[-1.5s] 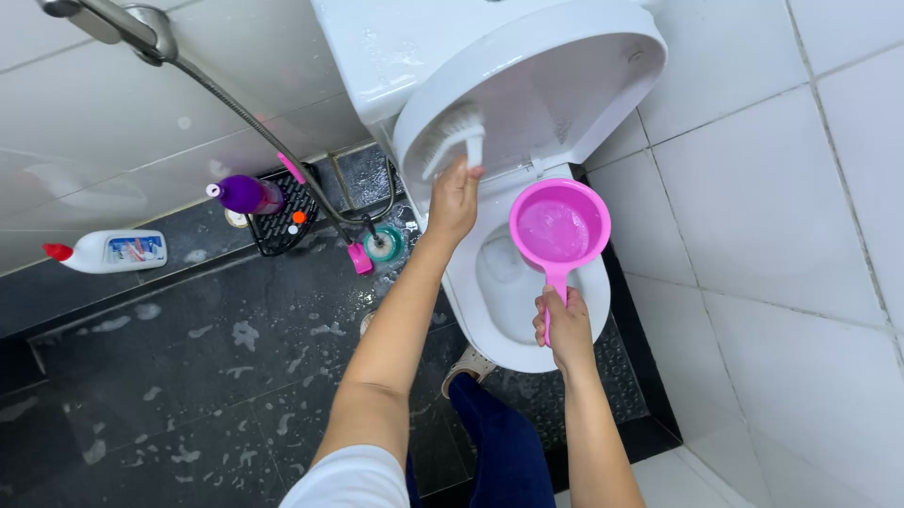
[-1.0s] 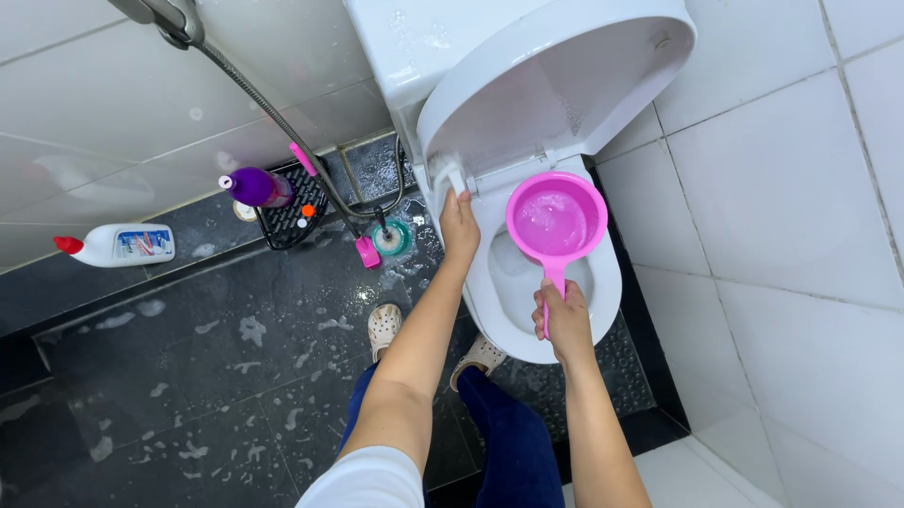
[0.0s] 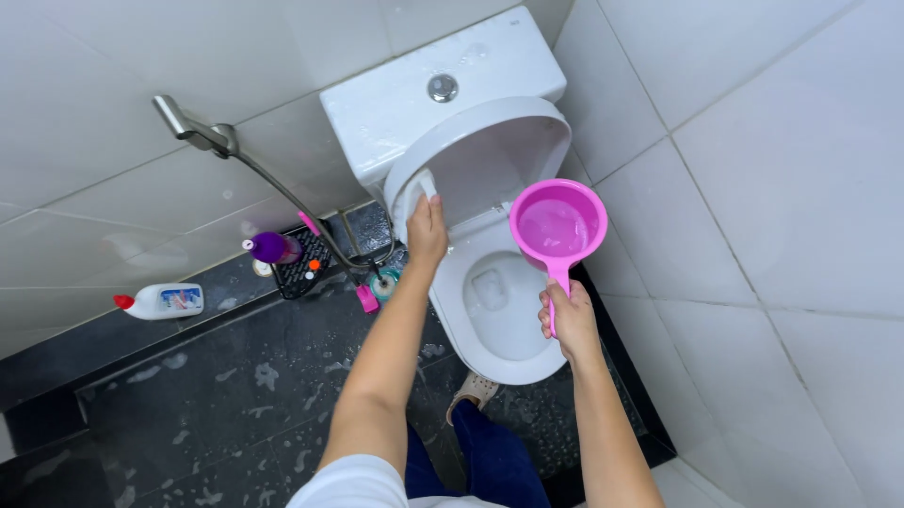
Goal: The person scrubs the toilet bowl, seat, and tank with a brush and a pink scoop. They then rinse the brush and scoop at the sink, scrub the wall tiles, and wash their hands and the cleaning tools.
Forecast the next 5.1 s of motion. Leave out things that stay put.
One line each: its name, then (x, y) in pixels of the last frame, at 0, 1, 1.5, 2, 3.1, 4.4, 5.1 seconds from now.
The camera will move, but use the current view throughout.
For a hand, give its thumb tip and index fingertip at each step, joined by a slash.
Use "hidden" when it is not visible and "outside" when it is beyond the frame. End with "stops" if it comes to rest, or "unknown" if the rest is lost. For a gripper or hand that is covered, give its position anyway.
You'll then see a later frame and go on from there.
white scrub brush: (415, 202) (517, 164) (527, 202) (455, 251) (450, 61) (447, 106) (447, 106)
pink plastic scoop: (558, 229) (590, 246) (575, 248) (559, 248) (507, 188) (452, 213) (506, 236)
white toilet lid and seat: (480, 167) (480, 167) (480, 167) (480, 167) (480, 167) (547, 163) (600, 233)
left hand: (437, 197)/(442, 196) (543, 169)/(538, 180) (539, 201)/(534, 209) (461, 248)/(458, 249) (424, 59)/(439, 34) (414, 244)/(404, 209) (464, 252)/(468, 218)
right hand: (551, 279)/(549, 287) (581, 289)/(577, 298) (567, 285)/(565, 294) (552, 288)/(549, 298) (509, 250)/(501, 262) (512, 142)/(518, 122) (604, 273)/(617, 272)

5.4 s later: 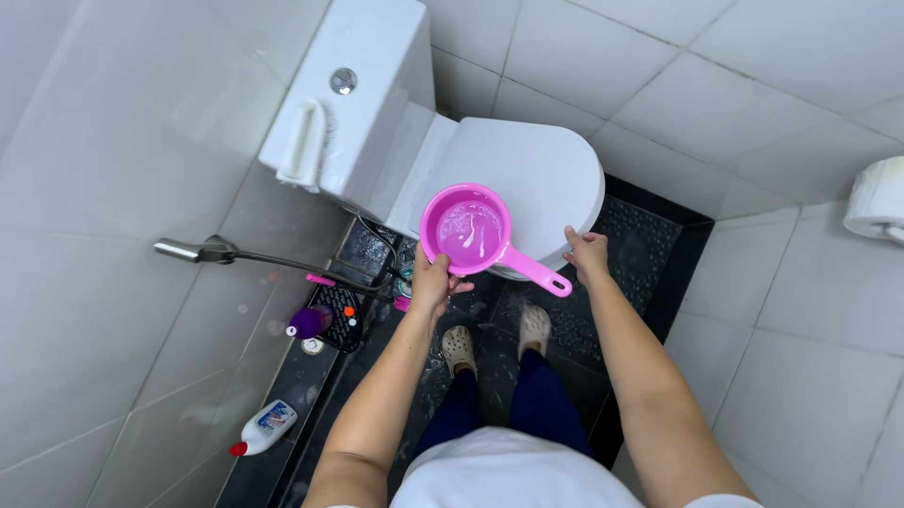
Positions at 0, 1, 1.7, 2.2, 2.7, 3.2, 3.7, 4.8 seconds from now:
white scrub brush: (304, 143) (304, 143) (304, 143) (383, 144) (480, 229) (485, 228) (440, 204) (476, 180)
pink plastic scoop: (469, 233) (505, 232) (497, 189) (528, 215) (536, 219) (529, 203) (514, 190) (531, 166)
white toilet lid and seat: (520, 186) (494, 183) (505, 182) stops
left hand: (448, 255)/(442, 237) (494, 251)/(481, 234) (445, 174)/(442, 168) (369, 143)/(358, 134) (484, 229)/(480, 222) (491, 222)/(487, 217) (447, 204)/(442, 198) (468, 167)/(468, 164)
right hand: (568, 227)/(582, 232) (557, 237)/(554, 236) (516, 231)/(513, 234) (531, 261)/(532, 262) (538, 257)/(541, 254) (528, 240)/(535, 233) (513, 232)/(520, 224) (524, 206)/(533, 202)

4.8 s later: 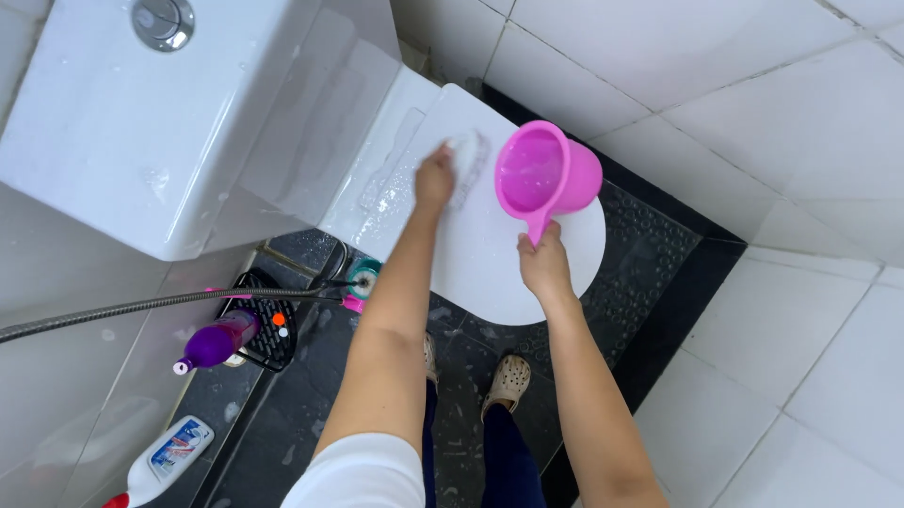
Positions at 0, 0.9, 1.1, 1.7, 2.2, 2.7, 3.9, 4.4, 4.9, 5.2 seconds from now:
white scrub brush: (460, 164) (455, 150) (497, 150) (583, 207) (551, 267) (544, 288) (377, 184) (358, 179) (367, 199) (402, 126)
pink plastic scoop: (544, 175) (592, 200) (611, 232) (652, 252) (621, 270) (611, 285) (469, 208) (437, 147) (440, 129) (441, 114)
left hand: (447, 152)/(449, 146) (464, 178)/(444, 141) (505, 177)/(483, 141) (583, 231)/(579, 193) (552, 275)/(542, 241) (553, 307)/(544, 271) (387, 213)/(360, 180) (354, 187)/(347, 180) (358, 202)/(357, 193) (395, 135)/(397, 130)
right hand: (524, 240)/(538, 231) (574, 254)/(574, 255) (598, 278)/(597, 280) (635, 302)/(637, 302) (606, 325)/(614, 315) (592, 338)/(599, 333) (467, 270)/(477, 262) (439, 216)/(448, 198) (436, 200)/(451, 171) (430, 189)/(446, 154)

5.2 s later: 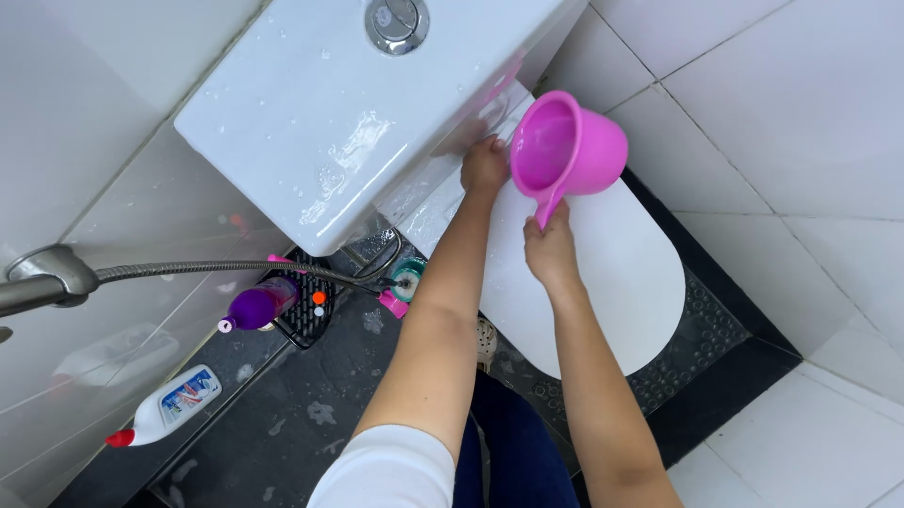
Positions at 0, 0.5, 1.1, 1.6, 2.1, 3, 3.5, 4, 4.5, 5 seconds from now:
white scrub brush: (497, 138) (474, 129) (457, 141) (441, 127) (457, 89) (499, 24) (498, 68) (430, 120) (383, 166) (338, 182)
pink plastic scoop: (564, 151) (560, 140) (565, 137) (586, 120) (613, 107) (610, 110) (610, 111) (583, 135) (493, 118) (484, 161)
left hand: (491, 147)/(492, 141) (488, 159)/(486, 145) (470, 146)/(472, 133) (457, 136)/(457, 120) (477, 110)/(475, 92) (526, 51)/(521, 28) (509, 91)/(508, 75) (456, 147)/(453, 130) (407, 185)/(404, 165) (360, 218)/(359, 188)
right hand: (530, 219)/(554, 189) (533, 205)/(541, 193) (543, 204)/(547, 196) (559, 196)/(565, 182) (574, 192)/(585, 174) (570, 196)/(580, 178) (574, 198)/(585, 176) (555, 218)/(566, 198) (465, 244)/(482, 190) (457, 266)/(465, 237)

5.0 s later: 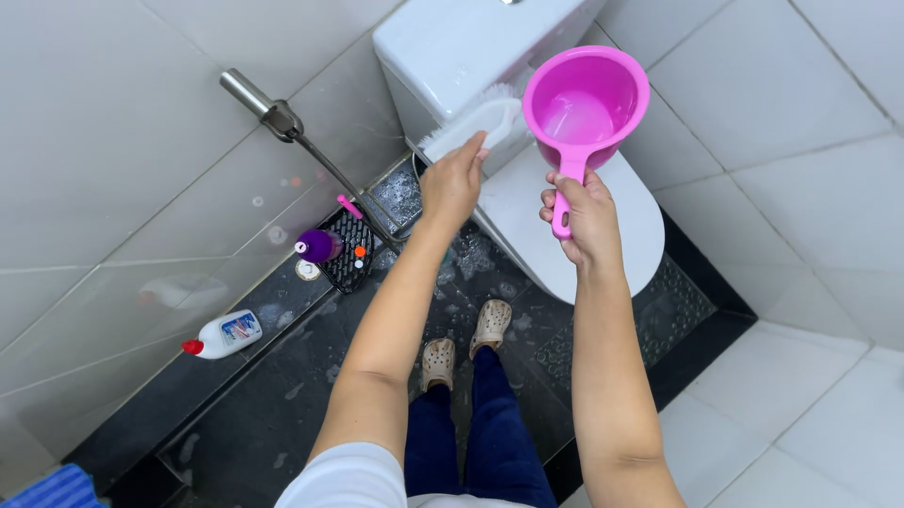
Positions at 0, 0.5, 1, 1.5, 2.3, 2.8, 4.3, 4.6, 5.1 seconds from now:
white scrub brush: (473, 127) (460, 140) (430, 146) (430, 115) (469, 52) (432, 40) outside outside outside
pink plastic scoop: (585, 109) (547, 161) (529, 121) (549, 111) (602, 50) outside outside outside outside
left hand: (483, 153)/(484, 134) (430, 158)/(441, 148) (409, 163)/(418, 149) (407, 126)/(413, 112) (465, 51)/(464, 51) (439, 37)/(433, 34) outside outside outside
right hand: (557, 180)/(558, 166) (539, 224)/(532, 221) (525, 204)/(523, 184) (535, 182)/(530, 179) (582, 133)/(581, 119) (608, 97)/(608, 80) outside outside (686, 9)/(678, 4)

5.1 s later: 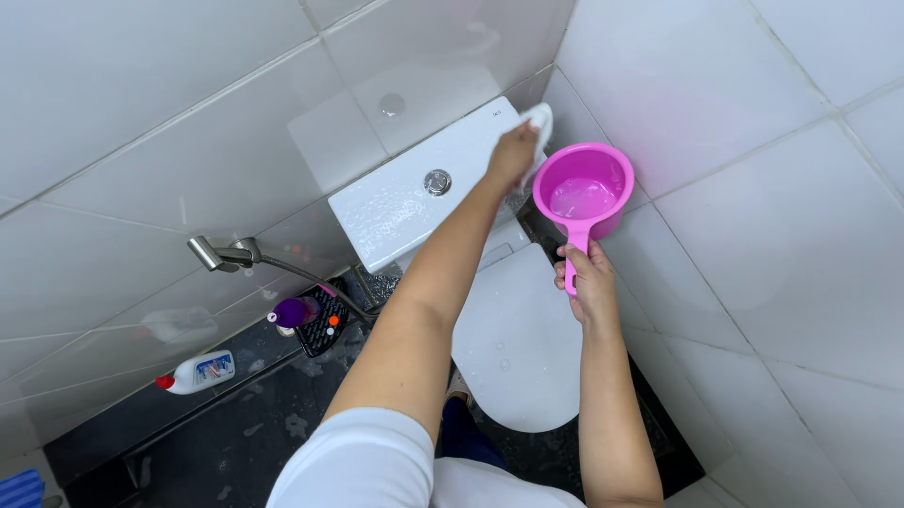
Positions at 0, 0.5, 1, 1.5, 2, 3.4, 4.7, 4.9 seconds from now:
white scrub brush: (533, 138) (548, 143) (452, 189) (476, 295) (503, 342) (500, 341) (567, 330) (570, 354)
pink plastic scoop: (583, 190) (585, 209) (580, 271) (573, 415) (572, 429) (548, 353) (632, 423) (639, 433)
left hand: (530, 127)/(529, 120) (546, 140)/(545, 133) (449, 189)/(451, 176) (472, 310)/(475, 295) (499, 352)/(500, 344) (505, 348)/(504, 340) (563, 336)/(560, 329) (567, 358)/(565, 354)
right hand: (569, 245)/(568, 235) (567, 263)/(567, 249) (558, 321)/(558, 309) (559, 468)/(549, 453) (562, 478)/(552, 469) (516, 398)/(530, 386) (611, 459)/(596, 453) (618, 471)/(602, 467)

